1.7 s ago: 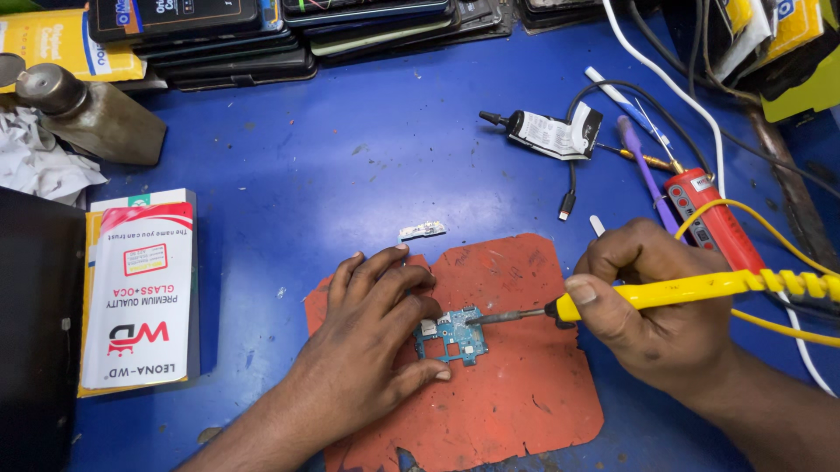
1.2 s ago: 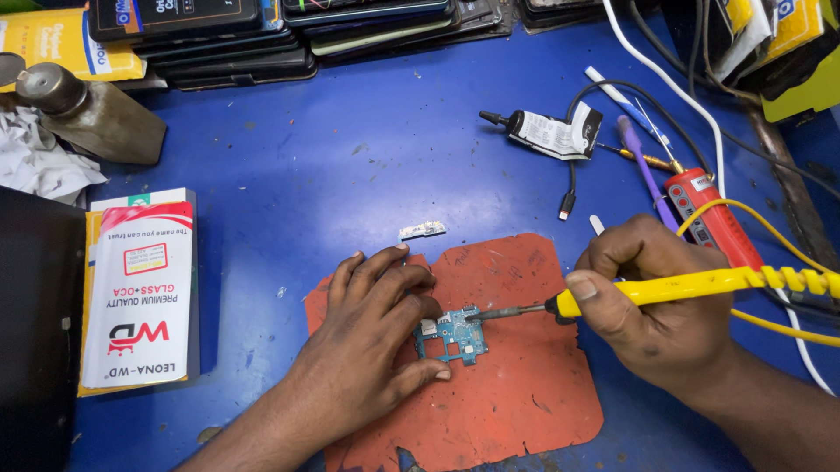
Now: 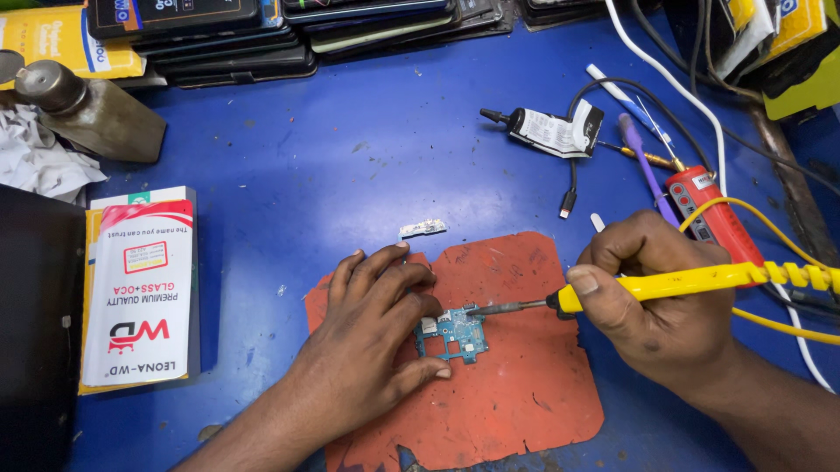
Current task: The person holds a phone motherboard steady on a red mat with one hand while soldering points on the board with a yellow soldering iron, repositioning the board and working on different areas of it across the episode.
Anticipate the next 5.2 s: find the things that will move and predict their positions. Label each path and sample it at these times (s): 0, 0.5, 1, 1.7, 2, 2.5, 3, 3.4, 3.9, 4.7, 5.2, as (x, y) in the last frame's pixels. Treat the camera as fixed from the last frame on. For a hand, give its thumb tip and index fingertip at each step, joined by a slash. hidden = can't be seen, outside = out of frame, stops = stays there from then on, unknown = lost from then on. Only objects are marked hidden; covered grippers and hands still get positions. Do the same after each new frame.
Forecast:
yellow soldering iron: (643, 287) (643, 288) (646, 286) (651, 284) (651, 284) (651, 285) (653, 284) (653, 285) (653, 287) (653, 289) (733, 243)
right hand: (578, 270)/(602, 278) (576, 271)/(601, 278) (580, 268)/(603, 275) (583, 265)/(610, 274) (582, 265)/(605, 276) (584, 268)/(606, 275) (587, 264)/(611, 274) (588, 264)/(612, 275) (586, 267)/(610, 277) (586, 270)/(610, 280) (698, 206)/(707, 223)

